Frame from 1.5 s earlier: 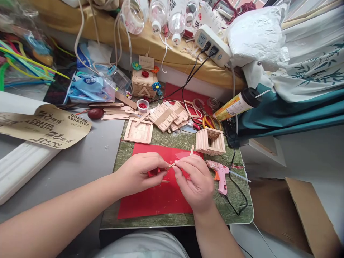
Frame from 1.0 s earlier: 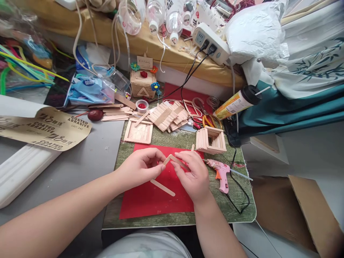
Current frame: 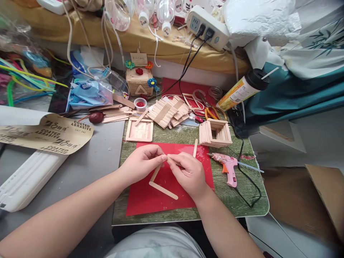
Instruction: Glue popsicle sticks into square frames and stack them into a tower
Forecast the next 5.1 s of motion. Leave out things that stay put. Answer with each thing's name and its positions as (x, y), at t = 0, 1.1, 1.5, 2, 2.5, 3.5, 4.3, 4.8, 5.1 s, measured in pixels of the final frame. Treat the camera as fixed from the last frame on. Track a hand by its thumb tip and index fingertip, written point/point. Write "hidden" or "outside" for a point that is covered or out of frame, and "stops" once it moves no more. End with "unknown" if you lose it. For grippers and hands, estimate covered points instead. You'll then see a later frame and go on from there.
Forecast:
popsicle stick frame: (167, 176) (172, 161) (169, 160) (165, 159) (165, 159) (162, 161) stops
single popsicle stick: (196, 148) (196, 148) (196, 148) (198, 148) (186, 153) (183, 166) (175, 166) stops
left hand: (168, 156)/(163, 163) (158, 173)/(159, 171) (160, 171)/(157, 175) (166, 173)/(174, 151) (170, 170)/(176, 148) (170, 176)/(175, 150) (170, 174)/(176, 149) (169, 176)/(175, 150) (173, 174)/(178, 152)
right hand: (170, 161)/(166, 159) (165, 174)/(166, 172) (165, 173)/(166, 174) (190, 162)/(187, 151) (190, 159)/(184, 151) (183, 168)/(179, 162) (182, 173)/(170, 163) (180, 171)/(171, 162) (176, 173)/(171, 162)

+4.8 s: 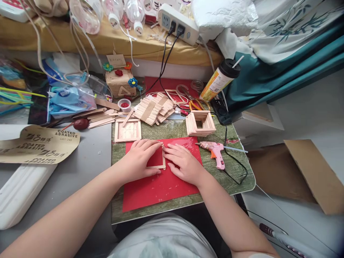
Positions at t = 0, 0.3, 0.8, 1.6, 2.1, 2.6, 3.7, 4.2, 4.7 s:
pink hot glue gun: (216, 150) (216, 150) (216, 150) (216, 150) (216, 150) (216, 150) (215, 150) (227, 151) (194, 146)
left hand: (161, 170)/(164, 145) (164, 167)/(167, 146) (163, 168)/(167, 147) (161, 165)/(163, 143) (160, 165)/(163, 143) (161, 164)/(163, 143) (160, 171)/(161, 143) (159, 171)/(160, 145) (158, 169)/(165, 154)
right hand: (170, 163)/(162, 157) (167, 165)/(162, 157) (166, 166)/(163, 164) (167, 165)/(163, 164) (166, 168)/(161, 161) (166, 167)/(161, 160) (215, 164)/(223, 158) (220, 162)/(224, 154) (188, 157)/(187, 149)

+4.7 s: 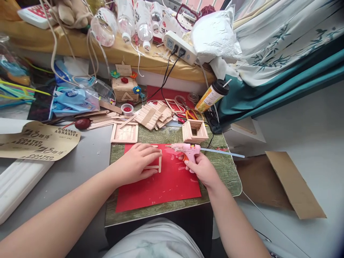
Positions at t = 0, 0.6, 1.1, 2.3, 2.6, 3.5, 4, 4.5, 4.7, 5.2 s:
pink hot glue gun: (189, 151) (179, 155) (179, 154) (180, 155) (196, 158) (182, 179) stops
left hand: (156, 171)/(162, 157) (155, 172)/(162, 169) (154, 172)/(160, 170) (155, 170)/(162, 165) stops
right hand: (184, 160)/(183, 154) (175, 160)/(170, 151) (175, 159)/(169, 150) (176, 160)/(172, 152) (186, 164)/(186, 159) (177, 184)/(170, 174) (177, 184)/(170, 175) (177, 184)/(171, 174) stops

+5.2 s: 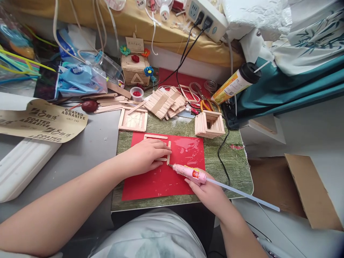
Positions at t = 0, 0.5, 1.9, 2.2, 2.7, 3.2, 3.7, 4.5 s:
pink hot glue gun: (193, 174) (194, 170) (220, 155) stops
left hand: (163, 161)/(172, 157) (162, 161)/(171, 159) (158, 137)/(163, 137) (161, 140)/(166, 138) (162, 141)/(167, 139) (161, 141)/(166, 141) (168, 162)/(170, 159) (169, 163)/(169, 165)
right hand: (187, 178)/(179, 166) (188, 176)/(181, 165) (177, 158)/(167, 153) (177, 158)/(166, 152) (177, 158)/(167, 152) (176, 154)/(166, 144) (176, 153)/(167, 146) (173, 154)/(168, 150)

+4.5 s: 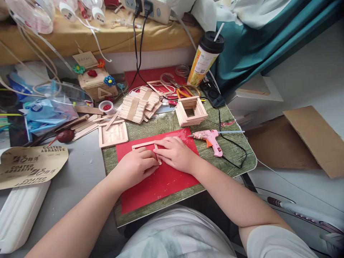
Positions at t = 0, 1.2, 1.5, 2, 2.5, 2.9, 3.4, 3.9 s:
popsicle stick frame: (147, 156) (146, 157) (146, 155) (146, 154) (143, 153) (140, 147) (151, 146) (154, 147)
single popsicle stick: (158, 153) (157, 154) (157, 153) (157, 152) (155, 150) (148, 140) (152, 144) (155, 148)
left hand: (157, 165)/(159, 167) (156, 164)/(158, 165) (154, 158)/(157, 144) (155, 161)/(157, 140) (152, 163)/(152, 141) (146, 157)/(132, 137) (136, 153)/(138, 150) (139, 156)/(139, 154)
right hand: (159, 155)/(154, 153) (173, 150)/(164, 147) (165, 169)/(159, 161) (160, 174)/(159, 168) (168, 157)/(165, 153) (160, 149)/(160, 149) (166, 147)/(166, 144) (169, 145)/(168, 143)

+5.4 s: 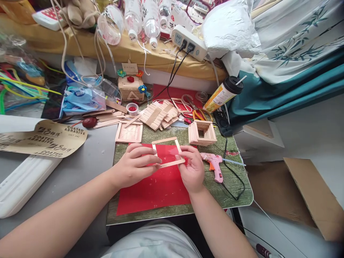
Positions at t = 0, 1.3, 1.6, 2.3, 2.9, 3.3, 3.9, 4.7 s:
popsicle stick frame: (168, 153) (167, 150) (161, 154) (167, 152) (204, 128) (203, 129) (214, 137) (204, 130)
single popsicle stick: (172, 163) (170, 161) (162, 167) (171, 167) (207, 138) hidden hidden hidden
left hand: (155, 167)/(154, 170) (150, 146)/(147, 144) (147, 140)/(145, 140) (147, 148)/(143, 159) (154, 156)/(150, 161) (155, 158)/(150, 163) (155, 160)/(152, 163) (156, 162)/(153, 165)
right hand: (179, 158)/(179, 155) (181, 155)/(181, 157) (174, 164)/(175, 173) (188, 160)/(184, 162) (218, 136)/(219, 136) (213, 133)/(208, 129) (269, 191)/(271, 181) (206, 142)/(205, 142)

